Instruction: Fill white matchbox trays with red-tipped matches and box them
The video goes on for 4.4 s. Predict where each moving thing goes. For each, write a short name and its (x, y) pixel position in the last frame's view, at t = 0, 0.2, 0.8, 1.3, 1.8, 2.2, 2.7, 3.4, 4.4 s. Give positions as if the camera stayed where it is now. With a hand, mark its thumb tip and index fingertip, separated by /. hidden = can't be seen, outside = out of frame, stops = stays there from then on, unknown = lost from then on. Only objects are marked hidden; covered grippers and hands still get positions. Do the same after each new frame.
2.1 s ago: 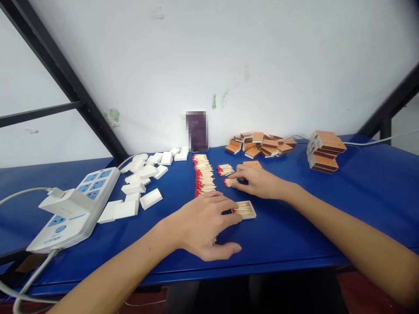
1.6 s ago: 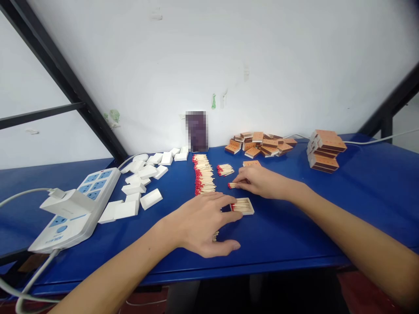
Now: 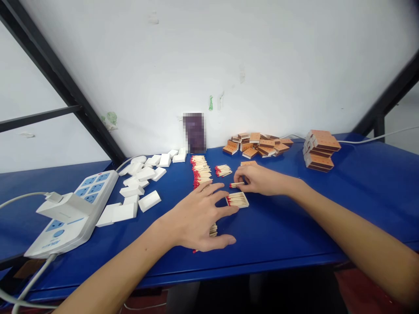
bunch of red-tipped matches: (236, 185) (237, 185) (239, 184) (236, 198) (235, 200) hidden hidden hidden hidden
left hand: (235, 243)/(238, 212) (235, 244)/(239, 212) (234, 244)/(238, 212) (234, 246)/(239, 212) (234, 247)/(239, 211) (235, 242)/(236, 205) (234, 239)/(227, 214) (237, 241)/(231, 213) (234, 214)/(244, 186)
right hand: (237, 188)/(239, 187) (236, 188)/(239, 189) (239, 187)/(242, 187) (237, 204)/(238, 204) (237, 203)/(236, 201) (243, 197)/(240, 198) (240, 212)/(228, 197) (242, 213)/(235, 195) (229, 189)/(233, 195)

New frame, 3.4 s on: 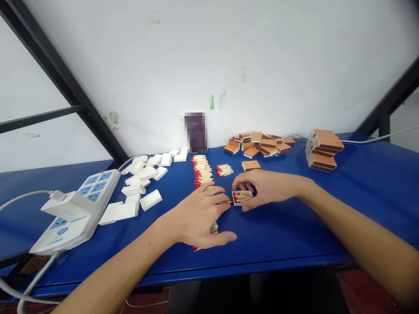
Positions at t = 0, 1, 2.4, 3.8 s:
left hand: (238, 241)/(233, 213) (235, 213)/(246, 186) (233, 224)/(233, 210) (233, 236)/(236, 213)
right hand: (243, 213)/(236, 195) (230, 189)/(234, 195) (244, 210)/(238, 198) (239, 200)/(236, 200)

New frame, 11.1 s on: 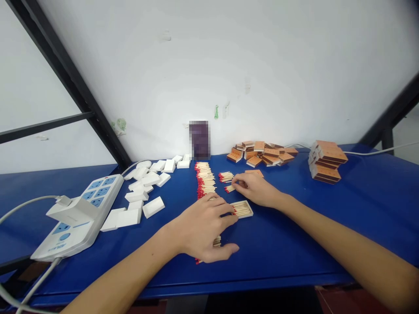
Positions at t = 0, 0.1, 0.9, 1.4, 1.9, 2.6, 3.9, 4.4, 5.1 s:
orange matchbox sleeve: (254, 174) (254, 174) (254, 174) (254, 174) (254, 174) (254, 174) (254, 174) (254, 174) (258, 183)
bunch of red-tipped matches: (230, 188) (230, 188) (230, 190) (231, 191) (238, 193) (238, 203) (239, 209) hidden hidden
left hand: (238, 252)/(238, 226) (239, 252)/(239, 226) (240, 252)/(238, 226) (240, 251)/(238, 226) (238, 250)/(237, 224) (237, 247)/(235, 224) (237, 244)/(236, 216) (237, 245)/(240, 217) (237, 245)/(240, 214)
right hand: (233, 184)/(234, 189) (232, 184)/(234, 190) (234, 187)/(235, 191) (232, 191)/(231, 195) (238, 192)/(243, 196) (239, 201)/(246, 207) (240, 209)/(240, 208) (241, 213)/(239, 208) (259, 190)/(251, 181)

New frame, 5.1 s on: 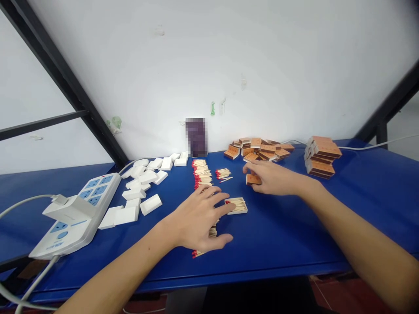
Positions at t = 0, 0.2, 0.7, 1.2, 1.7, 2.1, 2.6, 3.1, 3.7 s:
orange matchbox sleeve: (253, 179) (252, 190) (256, 205) (260, 207) (260, 206) (252, 204) (249, 196) (247, 205) (250, 204)
left hand: (233, 240)/(236, 210) (235, 238)/(235, 206) (234, 235)/(235, 205) (232, 237)/(233, 209) (233, 235)/(232, 206) (234, 240)/(237, 213) (233, 244)/(238, 213) (235, 252)/(242, 220) (230, 215)/(229, 212)
right hand: (255, 186)/(247, 178) (255, 199)/(245, 189) (260, 219)/(242, 200) (265, 222)/(239, 203) (263, 221)/(235, 198) (252, 217)/(231, 195) (252, 206)/(233, 193) (250, 219)/(232, 203) (251, 218)/(244, 204)

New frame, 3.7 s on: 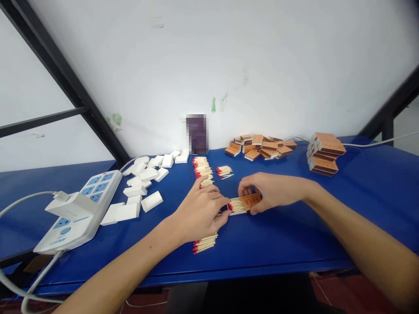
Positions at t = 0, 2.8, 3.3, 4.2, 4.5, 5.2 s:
orange matchbox sleeve: (251, 201) (331, 165) (329, 168) stops
white matchbox tray: (152, 201) (152, 201) (152, 201) (244, 206) (237, 206) (237, 206)
right hand: (252, 215)/(245, 201) (321, 166)/(319, 167) (256, 165)/(248, 157) (231, 168)/(219, 161) (230, 172)/(218, 162) (232, 174)/(220, 164)

